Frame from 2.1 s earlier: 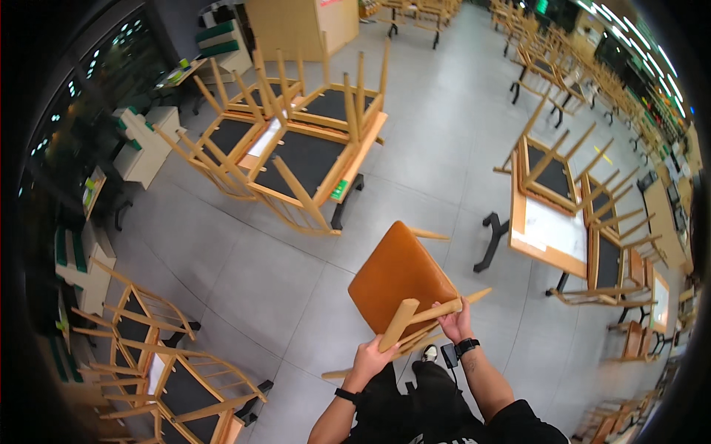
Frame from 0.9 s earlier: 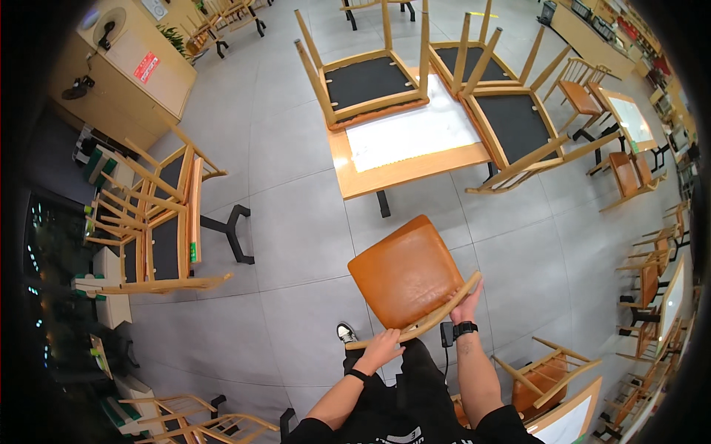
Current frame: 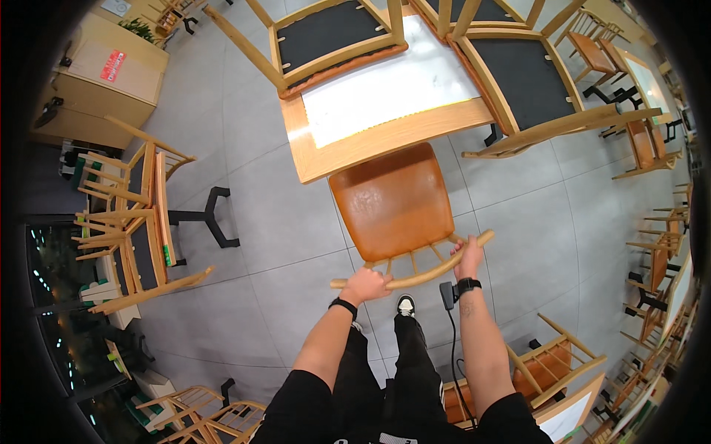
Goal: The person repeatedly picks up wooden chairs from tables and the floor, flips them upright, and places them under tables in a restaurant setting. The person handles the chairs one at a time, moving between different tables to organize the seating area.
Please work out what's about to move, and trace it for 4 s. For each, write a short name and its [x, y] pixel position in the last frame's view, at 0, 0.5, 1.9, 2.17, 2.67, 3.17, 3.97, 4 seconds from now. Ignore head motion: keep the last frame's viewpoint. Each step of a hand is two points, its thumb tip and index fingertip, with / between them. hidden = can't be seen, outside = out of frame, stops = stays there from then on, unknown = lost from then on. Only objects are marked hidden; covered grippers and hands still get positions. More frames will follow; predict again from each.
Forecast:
wooden chair with orange seat: [398, 215] [395, 193] [399, 192] [401, 193] [397, 183] stops
wooden chair with orange seat: [522, 84] [522, 84] [522, 84] [522, 84] [522, 84] [530, 84] [540, 78] [541, 77]
left hand: [389, 290]/[385, 282] [377, 241]/[373, 233] [371, 243]/[364, 231] [370, 247]/[363, 226] [417, 268]/[402, 259] [426, 321]/[415, 322] [428, 296]/[424, 299] [428, 288]/[425, 291]
right hand: [471, 235]/[469, 237] [458, 189]/[457, 191] [449, 191]/[447, 198] [486, 209]/[490, 205] [492, 175]/[494, 167] [485, 165]/[492, 159] [515, 149]/[513, 148] [520, 148]/[518, 145]

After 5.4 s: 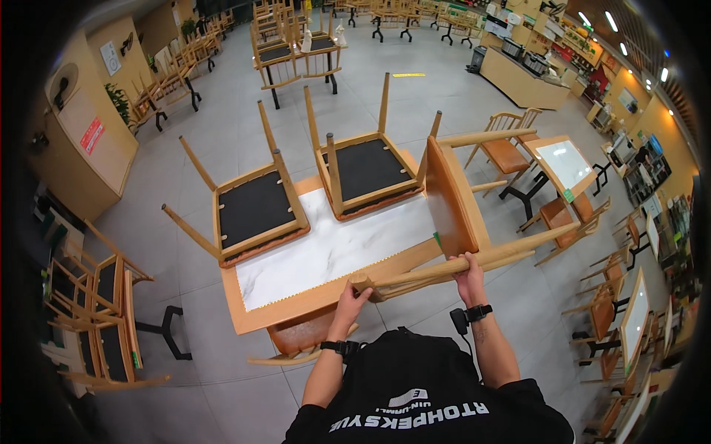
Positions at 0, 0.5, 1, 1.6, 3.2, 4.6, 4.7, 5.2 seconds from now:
wooden chair with orange seat: [458, 220] [469, 223] [470, 221] [504, 225] [473, 316] [447, 289] [447, 286] [437, 274]
left hand: [370, 290]/[364, 281] [390, 304]/[390, 289] [375, 311]/[378, 304] [432, 308]/[420, 301] [475, 353]/[461, 354] [445, 360]/[429, 359] [443, 357]/[427, 356] [418, 329]/[404, 328]
right hand: [468, 253]/[462, 256] [487, 267]/[476, 272] [454, 296]/[464, 286] [463, 296]/[474, 287] [484, 348]/[489, 342] [506, 312]/[491, 314] [496, 307]/[488, 312] [468, 282]/[468, 284]

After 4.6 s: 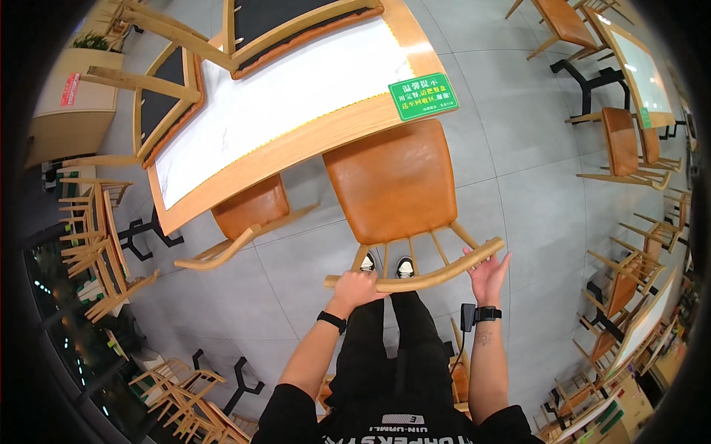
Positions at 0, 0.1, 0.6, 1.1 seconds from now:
wooden chair with orange seat: [398, 194] [397, 190] [383, 169] [379, 168]
left hand: [389, 292]/[368, 283] [387, 288]/[366, 278] [360, 237]/[339, 231] [355, 229]/[334, 219]
right hand: [507, 252]/[487, 242] [494, 238]/[482, 238] [460, 180]/[462, 182] [455, 169]/[457, 175]

